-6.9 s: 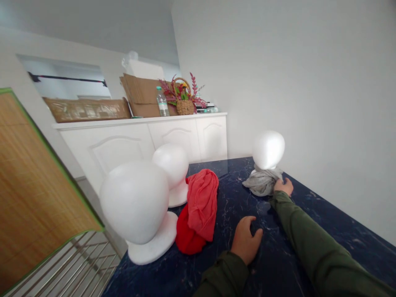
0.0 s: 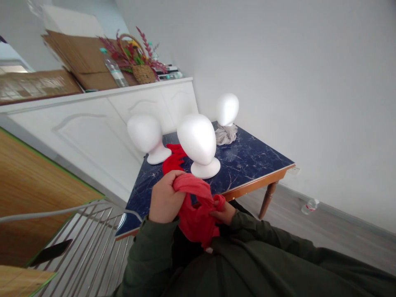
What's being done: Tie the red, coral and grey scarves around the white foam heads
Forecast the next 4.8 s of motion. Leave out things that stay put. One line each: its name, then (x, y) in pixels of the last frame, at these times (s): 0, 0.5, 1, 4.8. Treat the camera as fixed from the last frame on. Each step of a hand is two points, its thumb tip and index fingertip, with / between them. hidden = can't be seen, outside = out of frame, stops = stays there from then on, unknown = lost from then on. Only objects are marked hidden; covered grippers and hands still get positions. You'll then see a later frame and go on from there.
coral scarf: (198, 213) (215, 215) (234, 214) (222, 180)
left hand: (180, 185)/(184, 175) (143, 188)/(142, 180) (143, 192)/(150, 188) (181, 163)/(187, 167)

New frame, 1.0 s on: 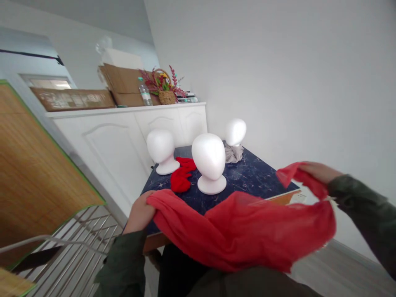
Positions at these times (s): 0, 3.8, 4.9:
coral scarf: (241, 231) (228, 197) (204, 187)
left hand: (158, 199)/(163, 196) (191, 176)/(196, 181) unknown
right hand: (282, 174)/(284, 179) (226, 177)/(228, 175) (209, 191)/(214, 186)

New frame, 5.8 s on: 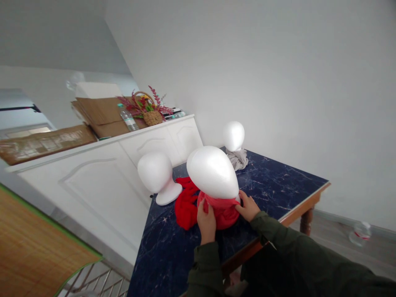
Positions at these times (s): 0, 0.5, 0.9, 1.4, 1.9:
coral scarf: (222, 212) (248, 197) (258, 170) (255, 168) (248, 168)
red scarf: (186, 205) (186, 205) (186, 205) (189, 195) (202, 199)
white foam head: (213, 173) (246, 162) (261, 140) (260, 142) (259, 143)
left hand: (209, 204)/(204, 198) (241, 198)/(238, 185) (222, 188)/(218, 179) (191, 201)/(192, 201) (204, 193)/(207, 193)
right hand: (236, 205)/(236, 191) (263, 190)/(261, 179) (273, 166)/(276, 164) (266, 169)/(271, 166) (246, 183)/(251, 171)

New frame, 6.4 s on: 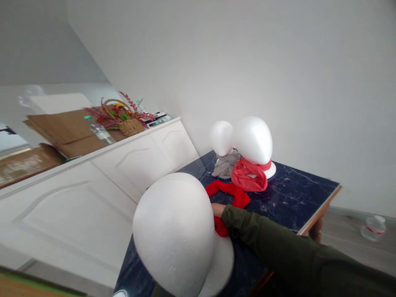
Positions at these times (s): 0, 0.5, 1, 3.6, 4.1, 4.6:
red scarf: (226, 198) (227, 205) (228, 212) (240, 207) (228, 211) (223, 221)

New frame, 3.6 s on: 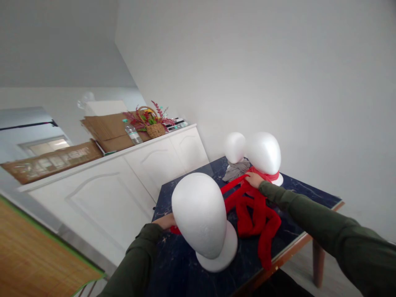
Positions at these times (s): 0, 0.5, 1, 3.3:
red scarf: (247, 210) (237, 211) (233, 220) (215, 271)
right hand: (246, 177)/(243, 180) (242, 192)/(246, 195) (236, 234)/(233, 214) (225, 277)/(222, 277)

